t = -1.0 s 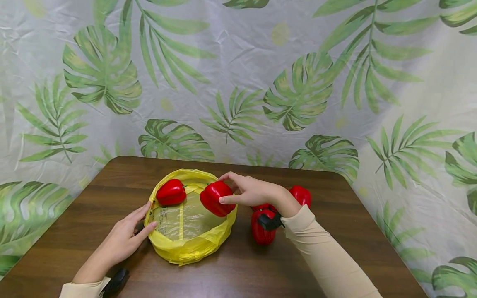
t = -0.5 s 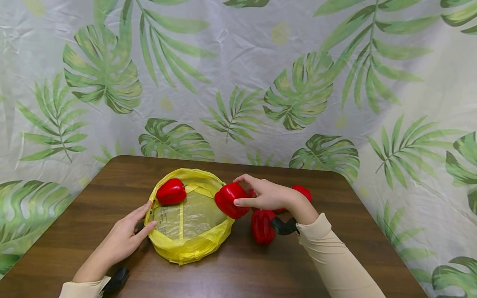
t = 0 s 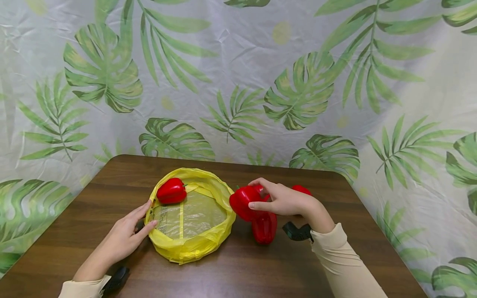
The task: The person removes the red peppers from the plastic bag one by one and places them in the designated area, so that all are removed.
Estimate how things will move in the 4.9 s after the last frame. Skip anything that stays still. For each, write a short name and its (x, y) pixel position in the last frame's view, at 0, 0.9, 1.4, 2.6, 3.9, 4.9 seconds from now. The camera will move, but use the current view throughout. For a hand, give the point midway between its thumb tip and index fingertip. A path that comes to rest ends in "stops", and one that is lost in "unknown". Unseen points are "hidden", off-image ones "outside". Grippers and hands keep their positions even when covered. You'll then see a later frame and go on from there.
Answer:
red bell pepper: (247, 203) (272, 206) (282, 207) (291, 216) (289, 223) (287, 223)
right hand: (252, 195) (276, 199) (287, 201) (296, 210) (293, 217) (273, 183)

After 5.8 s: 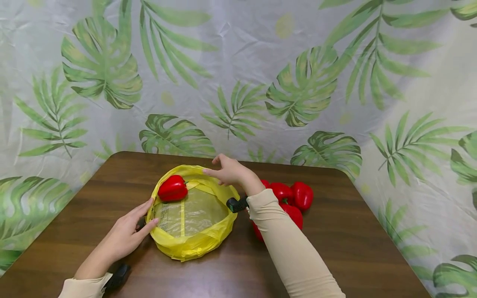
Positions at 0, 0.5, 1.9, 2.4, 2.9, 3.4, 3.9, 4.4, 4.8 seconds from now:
red bell pepper: (173, 189) (173, 189) (171, 188) (172, 189) (177, 192) (182, 195) stops
right hand: (212, 167) (196, 170) (182, 181) (181, 182) (185, 182) stops

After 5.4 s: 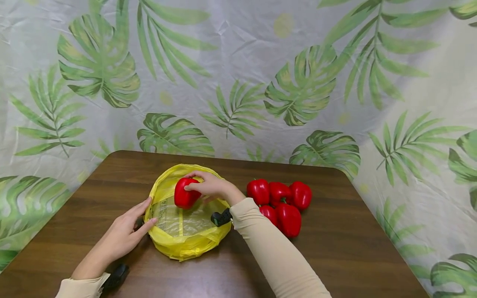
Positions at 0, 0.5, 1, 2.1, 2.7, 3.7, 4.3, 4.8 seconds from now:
red bell pepper: (187, 193) (192, 191) (204, 191) (238, 197) (253, 198) (290, 208) (307, 211) (315, 214)
right hand: (188, 183) (194, 182) (207, 181) (241, 188) (257, 187) (295, 196) (311, 199) (318, 202)

